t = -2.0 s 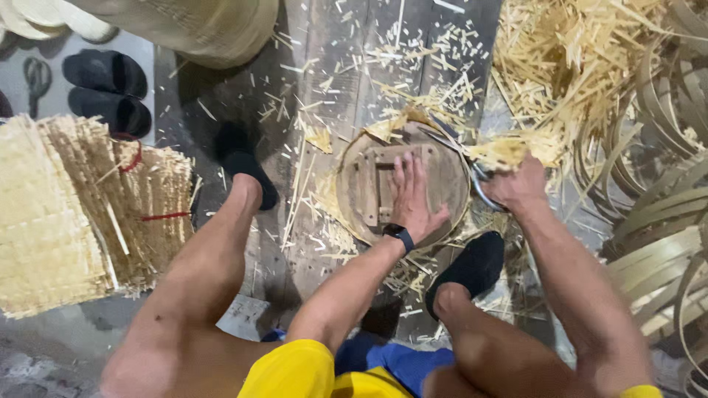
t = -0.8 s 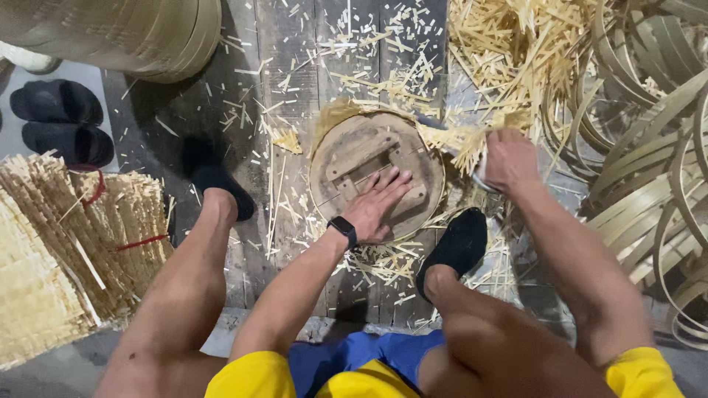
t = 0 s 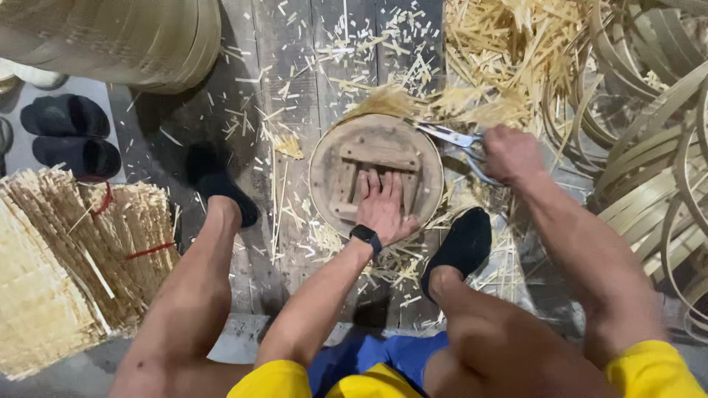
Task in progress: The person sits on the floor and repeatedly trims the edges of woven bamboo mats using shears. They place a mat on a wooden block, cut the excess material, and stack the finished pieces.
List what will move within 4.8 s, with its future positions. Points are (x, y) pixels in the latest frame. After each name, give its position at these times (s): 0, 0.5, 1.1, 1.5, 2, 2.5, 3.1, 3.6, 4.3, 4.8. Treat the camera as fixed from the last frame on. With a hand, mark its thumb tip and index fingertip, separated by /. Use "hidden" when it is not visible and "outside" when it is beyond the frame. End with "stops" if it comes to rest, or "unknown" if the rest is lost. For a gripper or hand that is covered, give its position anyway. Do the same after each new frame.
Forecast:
large metal shears: (467, 140) (473, 142) (459, 139) (473, 138) (451, 139) (542, 190) (503, 144) (519, 136) stops
round wooden block: (376, 179) (379, 177) (381, 182) (377, 185) (378, 188) (378, 190) (378, 190) (378, 195) (380, 185) (393, 169)
round woven bamboo tray: (376, 179) (379, 176) (380, 182) (377, 185) (378, 188) (375, 188) (378, 194) (375, 197) (376, 185) (391, 169)
ragged woven bamboo offcut: (487, 111) (487, 108) (509, 125) (480, 116) (453, 110) (473, 114) hidden hidden hidden hidden
left hand: (416, 219)/(395, 172) (393, 236)/(398, 183) (364, 244)/(398, 198) (358, 243)/(390, 206) (362, 226)/(390, 214) (365, 225)/(388, 212) (391, 136)/(394, 121) (410, 143)/(404, 135) (356, 127)/(348, 124) (332, 184)/(327, 189)
right hand: (477, 151)/(492, 137) (479, 157)/(496, 143) (458, 155)/(487, 146) (485, 153)/(498, 145) (467, 150)/(485, 150) (542, 195)/(563, 194) (499, 174)/(512, 160) (429, 184)/(438, 187) (435, 192)/(443, 192) (450, 170)/(458, 170)

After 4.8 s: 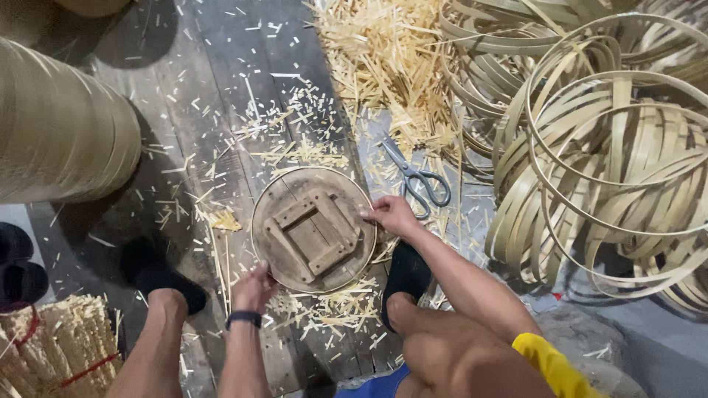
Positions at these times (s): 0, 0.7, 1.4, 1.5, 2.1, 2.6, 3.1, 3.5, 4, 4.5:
round wooden block: (313, 229) (313, 223) (291, 209) (312, 204) (372, 223) (272, 198) stops
round woven bamboo tray: (313, 229) (314, 222) (284, 207) (288, 196) (210, 194) (285, 205) (278, 193) (200, 87) outside outside
left hand: (262, 260)/(260, 267) (314, 279)/(316, 280) (280, 268)/(259, 258) (290, 261)/(263, 243) (137, 242)/(156, 238) (194, 204)/(201, 202) (353, 232)/(345, 201) (168, 194)/(177, 177) outside outside
right hand: (362, 215)/(370, 212) (369, 220)/(377, 219) (319, 218)/(322, 198) (319, 189)/(302, 198) (419, 199)/(380, 201) (390, 212)/(363, 223) (371, 250)/(373, 254) (358, 241)/(364, 246) (353, 232)/(357, 235) (349, 229)/(353, 233)

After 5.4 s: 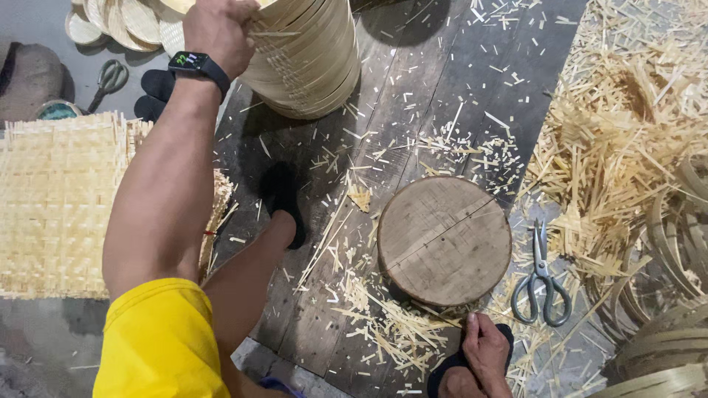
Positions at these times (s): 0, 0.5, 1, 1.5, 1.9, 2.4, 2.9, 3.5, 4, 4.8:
square woven bamboo mat: (60, 208) (60, 208) (70, 200) (118, 195) (114, 189) (113, 191) (23, 171) (433, 198) (434, 261) (471, 278)
left hand: (241, 28)/(252, 17) (217, 62)/(212, 20) (119, 226)/(115, 228) (185, 245)/(142, 233) (149, 241)/(144, 245) (161, 239)/(118, 221) outside (346, 283)/(362, 270) (374, 247)/(366, 239) (435, 332)/(435, 329)
right hand: (472, 315)/(472, 320) (471, 316)/(470, 317) (467, 317)/(467, 317) (468, 316)/(469, 316) (468, 316)/(469, 316) (468, 312)/(468, 315) (469, 313)/(469, 312) (485, 308)/(497, 295) (492, 307)/(497, 306) (429, 310)/(440, 279)

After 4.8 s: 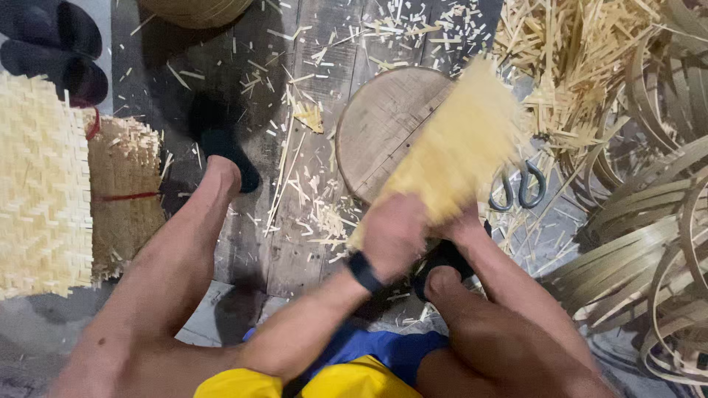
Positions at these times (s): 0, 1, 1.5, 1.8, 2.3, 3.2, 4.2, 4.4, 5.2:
square woven bamboo mat: (451, 149) (413, 134) (419, 128) stops
thin bamboo hoop: hidden outside outside outside (522, 213) (498, 128) (458, 189) (460, 148) (414, 124)
left hand: (417, 217)/(417, 214) (403, 206)/(404, 149) (408, 198)/(410, 147) (483, 122)/(467, 72) (387, 82)/(405, 121) (321, 73)/(327, 132) (332, 66)/(322, 106) (315, 66)/(317, 105) (335, 111)/(334, 89)
right hand: (409, 194)/(417, 158) (471, 172)/(493, 137) outside outside outside/(699, 161) outside/(670, 147) (650, 113)/(600, 159) (663, 111)/(617, 165) (495, 137)/(506, 127)

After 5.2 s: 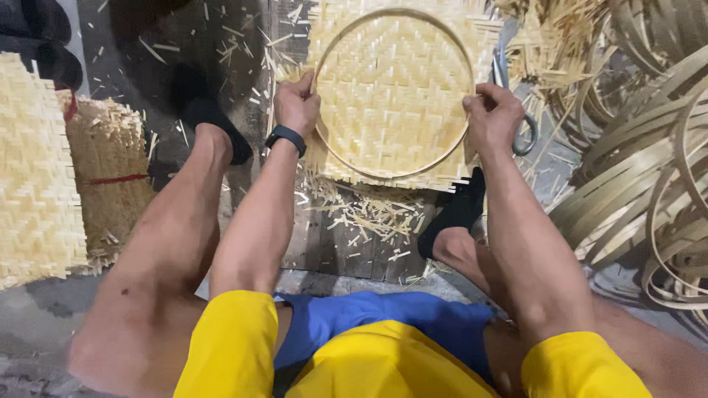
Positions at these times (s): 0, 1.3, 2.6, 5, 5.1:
thin bamboo hoop: (393, 93) (418, 136) (390, 92) (398, 107) (398, 102)
left hand: (315, 93)/(312, 71) (328, 87)/(322, 114) (306, 88)/(298, 73) (391, 35)/(389, 34) (388, 35)/(386, 34)
right hand: (470, 99)/(479, 88) (467, 34)/(483, 68) (466, 89)/(474, 75) (355, 180)/(352, 145) (357, 180)/(352, 147)

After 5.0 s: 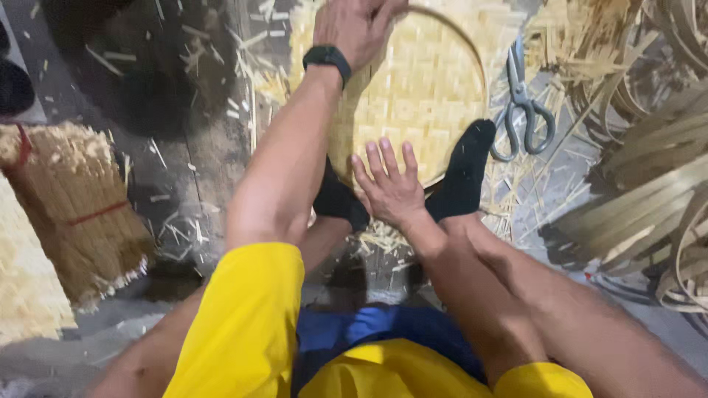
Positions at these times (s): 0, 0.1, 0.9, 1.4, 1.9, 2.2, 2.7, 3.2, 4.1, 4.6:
round wooden block: hidden hidden hidden hidden hidden hidden hidden hidden (396, 127) (393, 151)
square woven bamboo mat: (404, 94) (404, 85) (392, 103) (391, 108) (390, 110) (395, 112) (369, 40) (385, 99) (394, 120) (393, 142)
thin bamboo hoop: (407, 97) (408, 90) (390, 105) (390, 109) (392, 111) (397, 112) (369, 45) (385, 104) hidden hidden
left hand: (398, 4)/outside (394, 3)/outside outside/(384, 16) (393, 0)/(381, 16) (310, 48)/(313, 80) (317, 43)/(320, 80) (231, 22)/(240, 36) (282, 74)/(303, 82) (370, 124)/(326, 100) (366, 146)/(337, 109)
right hand: (358, 188)/(353, 152) (360, 185)/(353, 152) outside (456, 12)/(465, 20) (324, 23)/(373, 47) (336, 22)/(375, 34) (595, 54)/(632, 38) (478, 85)/(459, 96) (421, 130)/(444, 82) (416, 139)/(436, 91)

